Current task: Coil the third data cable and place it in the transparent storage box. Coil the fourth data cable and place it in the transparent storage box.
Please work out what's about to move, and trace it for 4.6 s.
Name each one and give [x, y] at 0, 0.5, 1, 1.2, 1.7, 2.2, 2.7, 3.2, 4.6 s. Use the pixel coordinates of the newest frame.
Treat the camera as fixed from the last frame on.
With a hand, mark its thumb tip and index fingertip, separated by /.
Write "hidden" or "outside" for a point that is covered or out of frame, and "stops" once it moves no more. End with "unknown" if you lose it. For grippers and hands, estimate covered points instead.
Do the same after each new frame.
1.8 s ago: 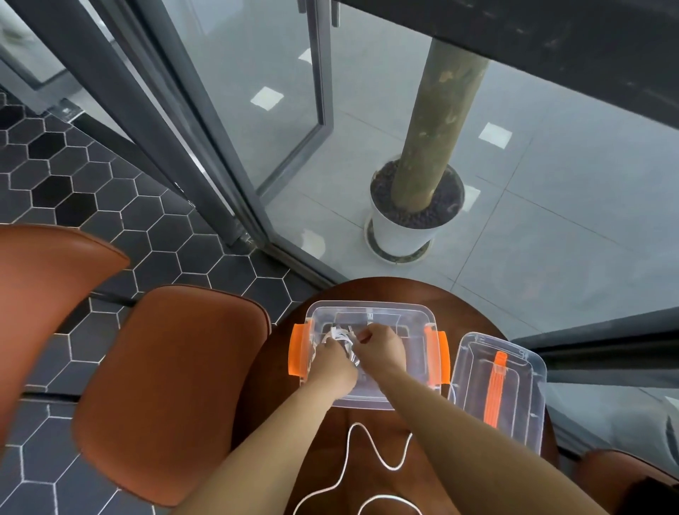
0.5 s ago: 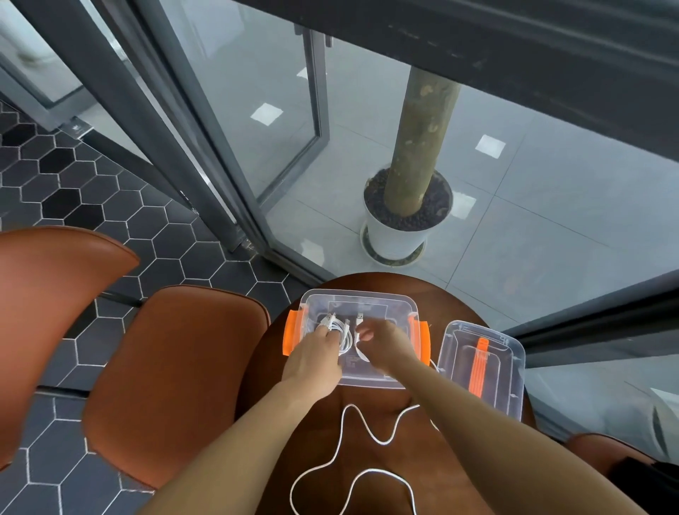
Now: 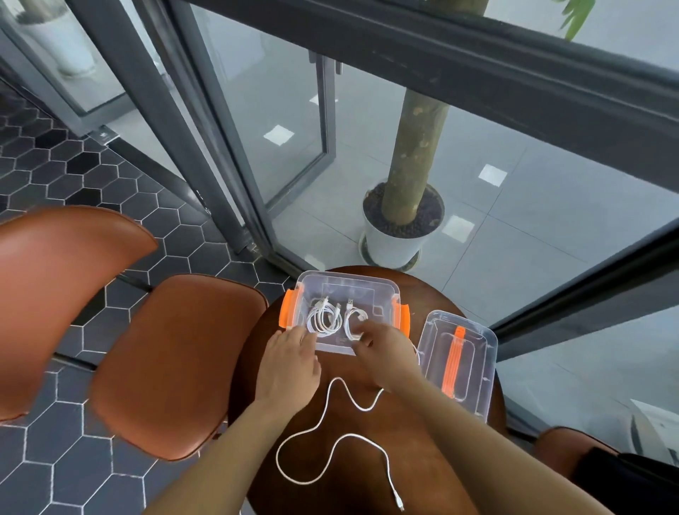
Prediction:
white data cable: [328, 401] [346, 390] [363, 413] [369, 420] [355, 399] [375, 420] [385, 420] [400, 379] [347, 369]
left hand: [315, 361]/[315, 342] [345, 404]/[345, 376] [344, 400]/[352, 399] [346, 427]/[348, 428] [342, 398]/[346, 402] [366, 313]/[388, 323] [327, 299]/[356, 296] [339, 342]/[360, 367] [318, 325]/[349, 343]
right hand: [357, 337]/[353, 330] [383, 404]/[382, 414] [371, 391]/[372, 400] [388, 383]/[383, 385] [438, 350]/[422, 353] [389, 358]/[382, 372] [371, 385]/[362, 393] [360, 317]/[379, 336] [354, 360]/[365, 366]

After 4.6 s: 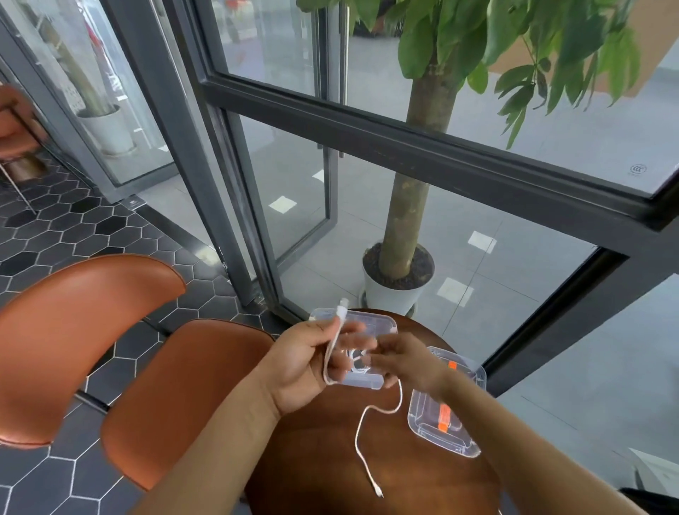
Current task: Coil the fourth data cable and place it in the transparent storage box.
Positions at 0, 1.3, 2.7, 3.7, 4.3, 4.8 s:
white data cable: [355, 377] [321, 343] [338, 347] [338, 353] [341, 388] [331, 354]
left hand: [339, 320]/[361, 331] [258, 281]/[326, 295] [311, 296]/[366, 324] [286, 287]/[348, 300] [316, 311]/[379, 378] [300, 301]/[359, 327]
right hand: [363, 358]/[371, 366] [346, 373]/[337, 373] [349, 334]/[350, 334] [354, 386]/[344, 393] [358, 341]/[359, 339] [354, 348]/[354, 357]

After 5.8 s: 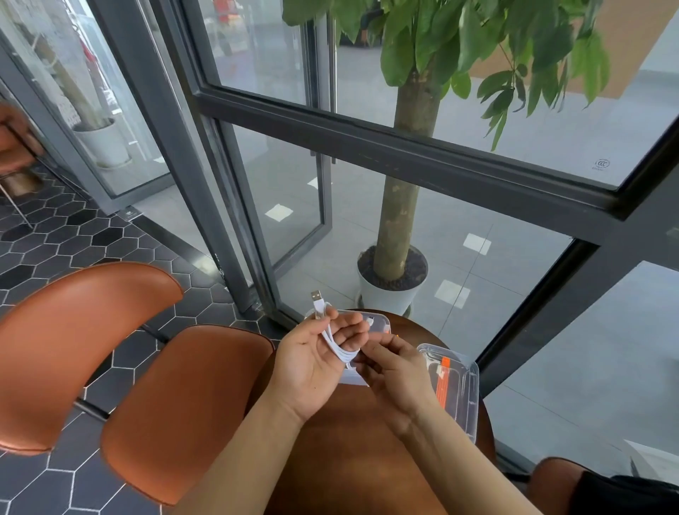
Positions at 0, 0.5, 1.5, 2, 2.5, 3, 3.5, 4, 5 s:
white data cable: [336, 343] [352, 327] [366, 333] [357, 315] [374, 315] [366, 322] [365, 328] [366, 339] [363, 346]
left hand: [332, 317]/[343, 314] [342, 321]/[348, 322] [356, 329]/[362, 329] [344, 319]/[348, 321] [359, 318]/[366, 320] [350, 321]/[359, 321] [349, 326]/[357, 335] [355, 333]/[358, 323] [356, 335]/[351, 314]
right hand: [361, 341]/[359, 342] [373, 330]/[372, 330] [391, 320]/[378, 315] [398, 310]/[391, 313] [406, 292]/[397, 295] [376, 317]/[370, 318] [373, 320]/[374, 321] [364, 335]/[372, 327] [362, 349]/[369, 338]

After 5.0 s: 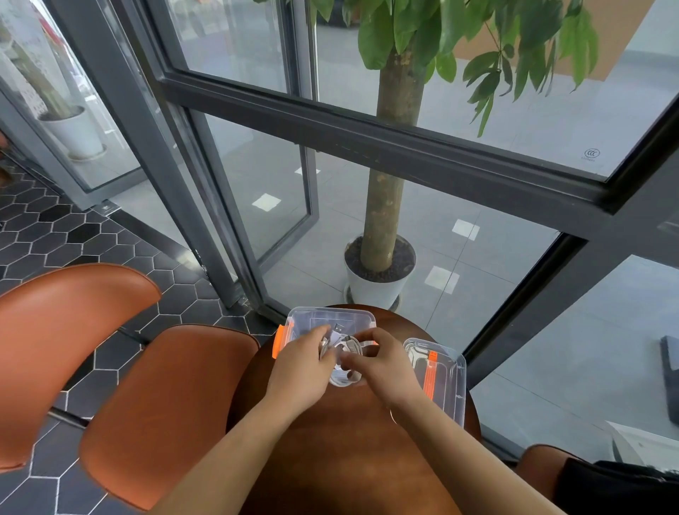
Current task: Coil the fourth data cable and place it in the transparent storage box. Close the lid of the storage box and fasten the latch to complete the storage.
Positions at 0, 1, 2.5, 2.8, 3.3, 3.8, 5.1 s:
left hand: [336, 340]/[332, 317] [331, 356]/[334, 343] [329, 351]/[332, 348] [328, 352]/[335, 350] [329, 362]/[335, 344] [329, 360]/[337, 348] [354, 351]/[351, 334]
right hand: [342, 355]/[351, 342] [363, 355]/[363, 345] [351, 333]/[352, 337] [348, 334]/[348, 334] [347, 339]/[347, 335] [349, 351]/[347, 348] [386, 355]/[384, 345]

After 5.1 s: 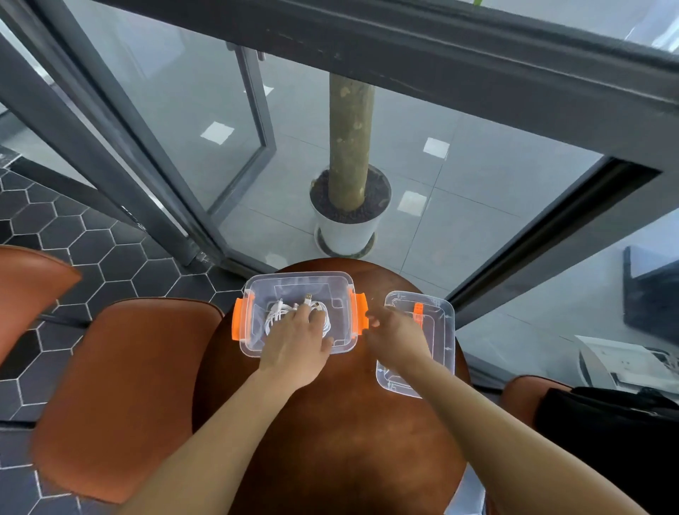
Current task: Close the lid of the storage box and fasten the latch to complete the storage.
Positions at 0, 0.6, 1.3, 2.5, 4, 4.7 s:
clear lid with orange handle: [417, 342] [417, 342] [414, 344] [396, 326] [300, 308] [301, 316]
left hand: [330, 329]/[324, 306] [410, 364]/[404, 348] [389, 354]/[385, 359] [366, 291]/[364, 299] [245, 299]/[249, 313] [253, 312]/[242, 305]
right hand: [369, 327]/[365, 313] [453, 362]/[449, 354] [449, 361]/[449, 366] [435, 369]/[427, 349] [350, 305]/[352, 305] [349, 311]/[355, 309]

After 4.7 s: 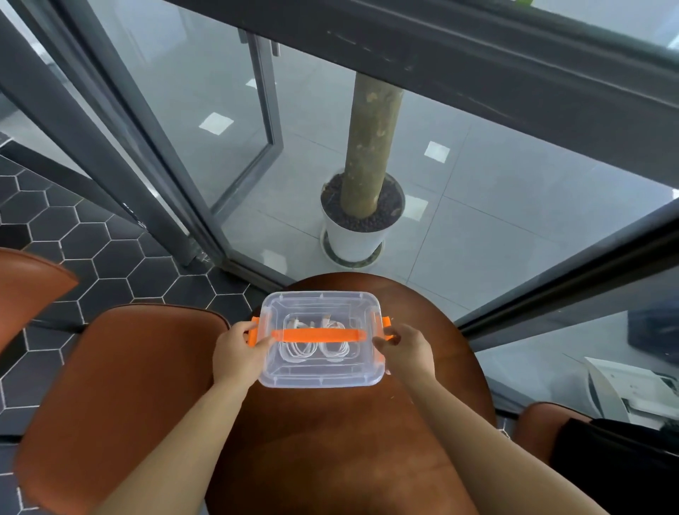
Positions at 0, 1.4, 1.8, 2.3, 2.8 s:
left hand: [271, 334]/[259, 324] [328, 337]/[308, 299] [347, 343]/[331, 299] stops
right hand: [375, 337]/[381, 334] [373, 335]/[381, 336] [374, 333]/[380, 342] [377, 342]/[380, 330] [385, 351]/[378, 339]

